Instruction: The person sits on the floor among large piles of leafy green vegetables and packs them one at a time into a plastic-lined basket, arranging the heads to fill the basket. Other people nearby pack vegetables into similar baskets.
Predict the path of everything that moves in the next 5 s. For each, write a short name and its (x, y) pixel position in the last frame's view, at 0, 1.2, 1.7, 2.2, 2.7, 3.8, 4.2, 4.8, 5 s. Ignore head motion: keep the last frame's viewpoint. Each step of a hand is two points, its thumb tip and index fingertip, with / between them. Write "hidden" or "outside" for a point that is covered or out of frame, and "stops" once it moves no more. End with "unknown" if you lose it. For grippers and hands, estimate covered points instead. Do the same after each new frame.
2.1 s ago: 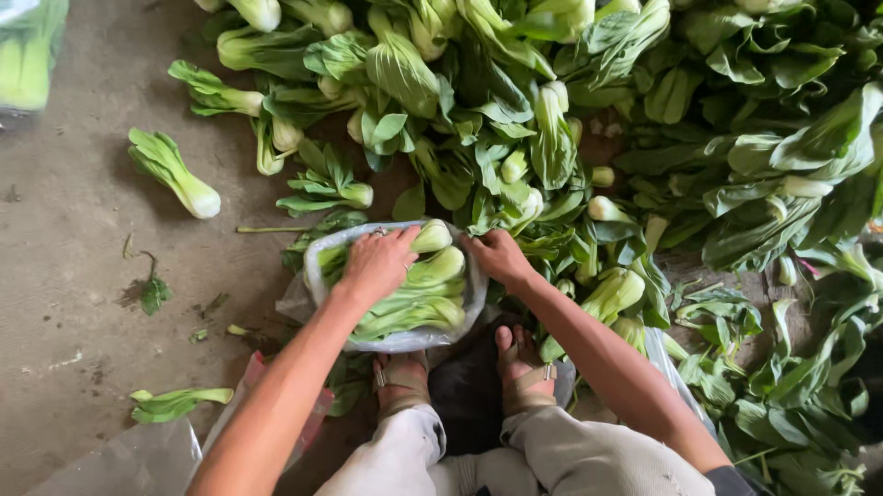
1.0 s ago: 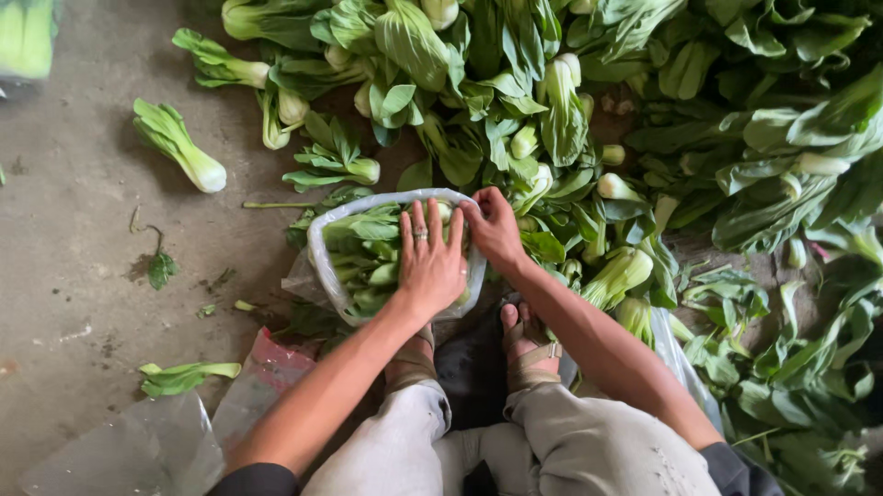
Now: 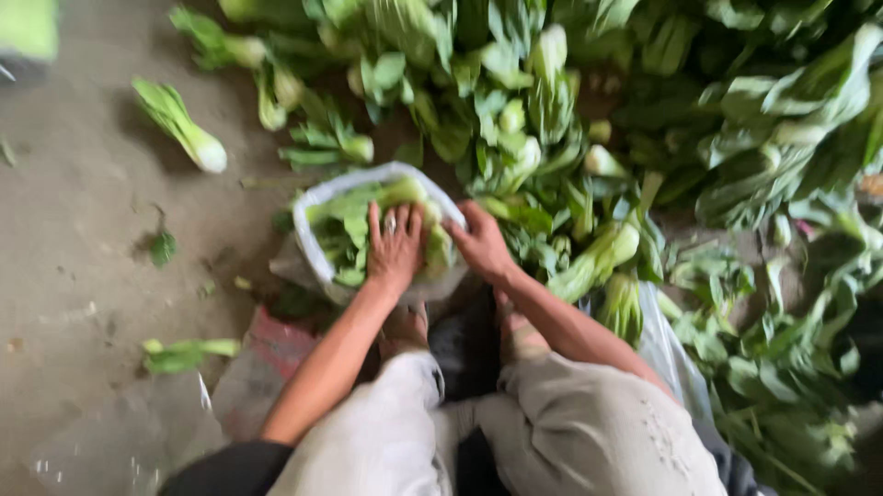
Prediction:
clear plastic bag of bok choy with rolled rim: (379, 234) (383, 233) (384, 231) (387, 223) (392, 221) (377, 230) (379, 239) (397, 192) (388, 190)
left hand: (420, 233)/(414, 201) (436, 272)/(425, 244) (453, 237)/(431, 191) (401, 219)/(402, 198) (361, 263)/(358, 270) (305, 188)/(301, 174) (351, 276)/(294, 253) (354, 246)/(332, 233) (363, 238)/(351, 230)
right hand: (445, 222)/(450, 218) (461, 247)/(457, 250) (461, 188)/(459, 182) (461, 187)/(470, 168) (451, 218)/(466, 189) (374, 265)/(354, 215) (431, 195)/(440, 154) (437, 108)/(443, 97) (378, 141)/(380, 121)

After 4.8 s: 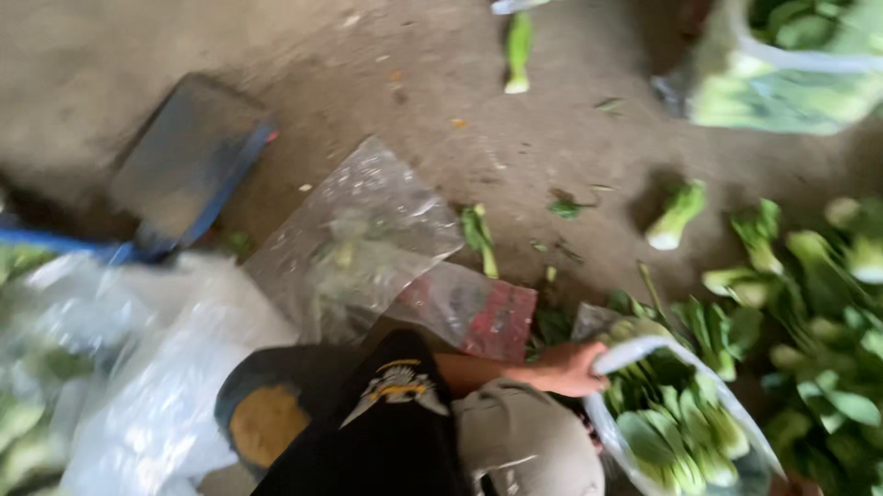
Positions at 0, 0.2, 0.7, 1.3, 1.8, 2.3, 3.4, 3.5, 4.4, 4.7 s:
bok choy head with broad pale leaves: outside outside outside outside outside outside outside outside (744, 484) outside
left hand: (607, 384)/(606, 355) (614, 390)/(606, 370) (600, 402)/(614, 356) (704, 393)/(713, 397) (723, 437)/(708, 457) (670, 480)/(644, 494) (739, 477)/(731, 477) (698, 471)/(700, 459) (681, 443)/(677, 433) (696, 486)/(725, 453)
right hand: (771, 447)/(782, 451) (711, 389)/(730, 387) (672, 495)/(717, 477) outside outside outside outside outside outside outside

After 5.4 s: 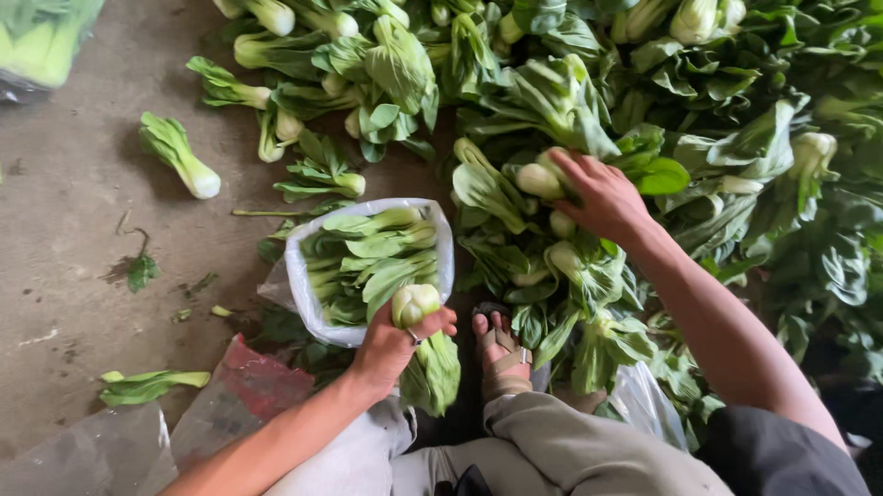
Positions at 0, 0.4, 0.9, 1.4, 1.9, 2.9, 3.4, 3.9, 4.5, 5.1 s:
bok choy head with broad pale leaves: (422, 331) (424, 302) (386, 276) (383, 266) (388, 262) (382, 300) (383, 303) (402, 281) (429, 295) (443, 299)
bok choy head with plump white base: (544, 180) (616, 220) (555, 207) (448, 265) (431, 270) (396, 336) (398, 337) (410, 317) (433, 338) (445, 342)
bok choy head with pale green stalks: hidden hidden hidden (564, 271) (564, 271) (564, 271) (602, 227) (546, 204) (442, 244) (452, 261)
left hand: (443, 314)/(440, 303) (440, 308)/(425, 271) (416, 280)/(399, 235) (428, 326)/(372, 223) (456, 290)/(388, 237) (414, 365)/(386, 280) (423, 356)/(395, 280) (436, 339)/(419, 265) (455, 347)/(427, 269) (457, 348)/(419, 252)
right hand: (558, 210)/(555, 151) (636, 255)/(640, 190) (553, 238)/(532, 210) (427, 300)/(458, 238) (409, 322)/(398, 286) (557, 285)/(587, 254) (598, 244)/(607, 192) (513, 215)/(524, 181) (453, 263)/(439, 229) (477, 277)/(447, 235)

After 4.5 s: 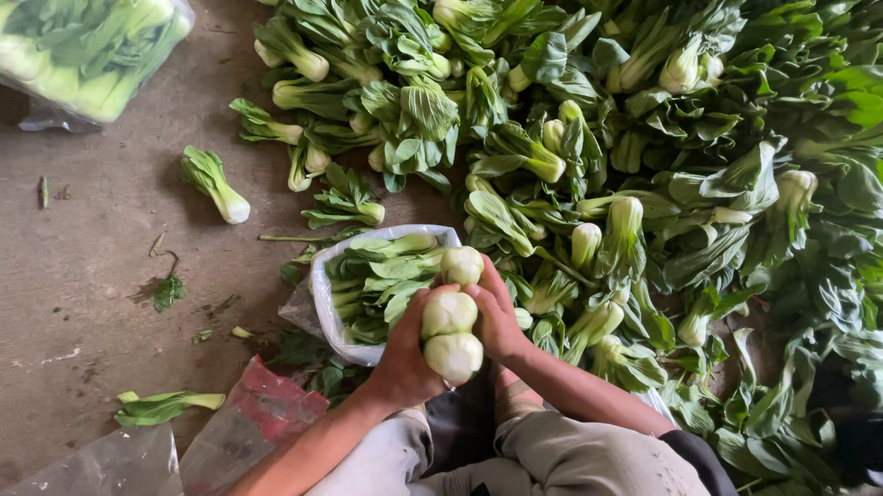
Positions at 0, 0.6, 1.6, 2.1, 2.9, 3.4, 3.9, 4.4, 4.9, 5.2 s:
bok choy head with broad pale leaves: (450, 314) (462, 319) (409, 297) (404, 312) (417, 321) (423, 319) (434, 322) (439, 322) (436, 321) (448, 329)
bok choy head with plump white base: (454, 355) (464, 361) (424, 331) (396, 349) (403, 353) (413, 359) (428, 363) (435, 363) (430, 360) (440, 366)
bok choy head with pale green stalks: (462, 267) (472, 282) (425, 264) (437, 295) (448, 309) (454, 304) (462, 298) (469, 296) (462, 293) (467, 300)
small bok choy head: (585, 245) (585, 245) (585, 245) (585, 245) (585, 245) (587, 237) (469, 263) (477, 268) (469, 268) (482, 273)
bok choy head with long dark leaves: (624, 234) (624, 234) (624, 234) (626, 224) (655, 207) (536, 102) stops
left hand: (474, 365)/(450, 289) (475, 368)/(443, 272) (438, 312)/(408, 269) (437, 352)/(438, 326) (442, 365)/(444, 343) (449, 366)/(445, 320) (461, 355)/(444, 290) (467, 357)/(436, 273) (465, 358)/(452, 306) (484, 376)/(459, 302)
right hand: (471, 286)/(457, 255) (495, 298)/(465, 261) (449, 297)/(430, 238) (617, 230)/(671, 213) (657, 216)/(664, 187) (568, 241)/(601, 222) (461, 287)/(467, 243) (472, 293)/(471, 252) (466, 384)/(476, 242) (478, 397)/(504, 251)

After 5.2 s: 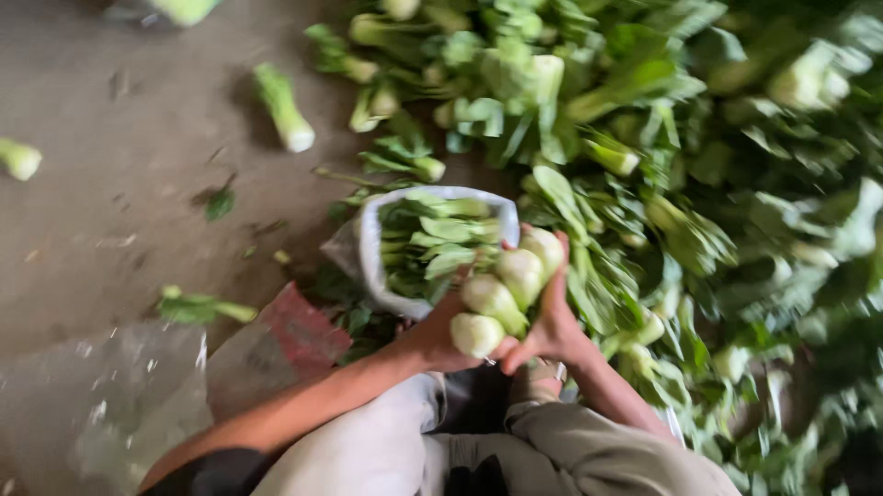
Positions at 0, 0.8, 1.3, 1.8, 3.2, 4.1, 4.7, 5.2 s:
bok choy head with broad pale leaves: (493, 299) (578, 301) (506, 271) (406, 269) hidden hidden hidden hidden
bok choy head with plump white base: (477, 333) (577, 340) (506, 305) (415, 290) hidden hidden hidden hidden
bok choy head with pale green stalks: (520, 274) (586, 272) (507, 248) (397, 246) hidden hidden hidden hidden
small bok choy head: (541, 251) (573, 254) (518, 220) (401, 222) (395, 218) hidden hidden hidden
left hand: (519, 353)/(512, 275) (577, 369)/(551, 259) (378, 220)/(356, 219) (377, 212)/(374, 211) (393, 310)/(398, 319) (362, 197)/(359, 196) (399, 176)/(397, 177) (403, 176)/(409, 173)
right hand: (507, 373)/(567, 234) (508, 358)/(550, 264) (517, 285)/(520, 192) (441, 284)/(396, 202) (396, 299)/(384, 264) (383, 221)/(381, 209) (397, 224)/(412, 176) (409, 240)/(403, 213)

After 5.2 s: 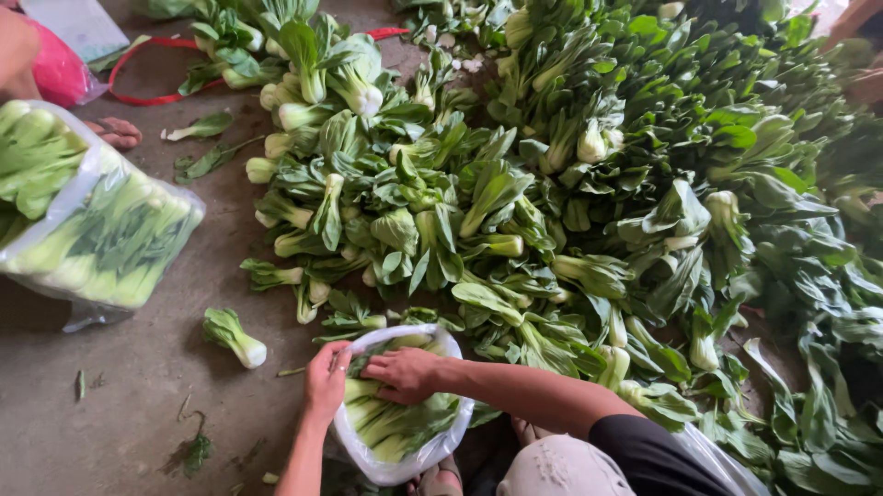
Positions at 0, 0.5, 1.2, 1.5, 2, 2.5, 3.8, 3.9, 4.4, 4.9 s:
clear plastic bag of bok choy with rolled rim: (402, 402) (398, 398) (399, 389) (401, 386) (389, 386) (388, 389) (403, 389) (407, 390) (393, 399) (383, 414)
left hand: (352, 346)/(356, 341) (342, 354)/(339, 352) (311, 363)/(308, 349) (401, 475)/(398, 491) (424, 438)/(422, 452) (386, 423)/(369, 463) (364, 398)/(335, 415) (359, 380)/(327, 390) (423, 397)/(399, 362) (406, 411)/(392, 372)
right hand: (380, 399)/(364, 378) (371, 450)/(353, 410) (381, 417)/(361, 370) (427, 442)/(399, 433) (410, 430)/(389, 420) (414, 426)/(401, 418) (450, 322)/(455, 320) (448, 330)/(451, 334) (440, 339)/(444, 340) (472, 343)/(466, 334)

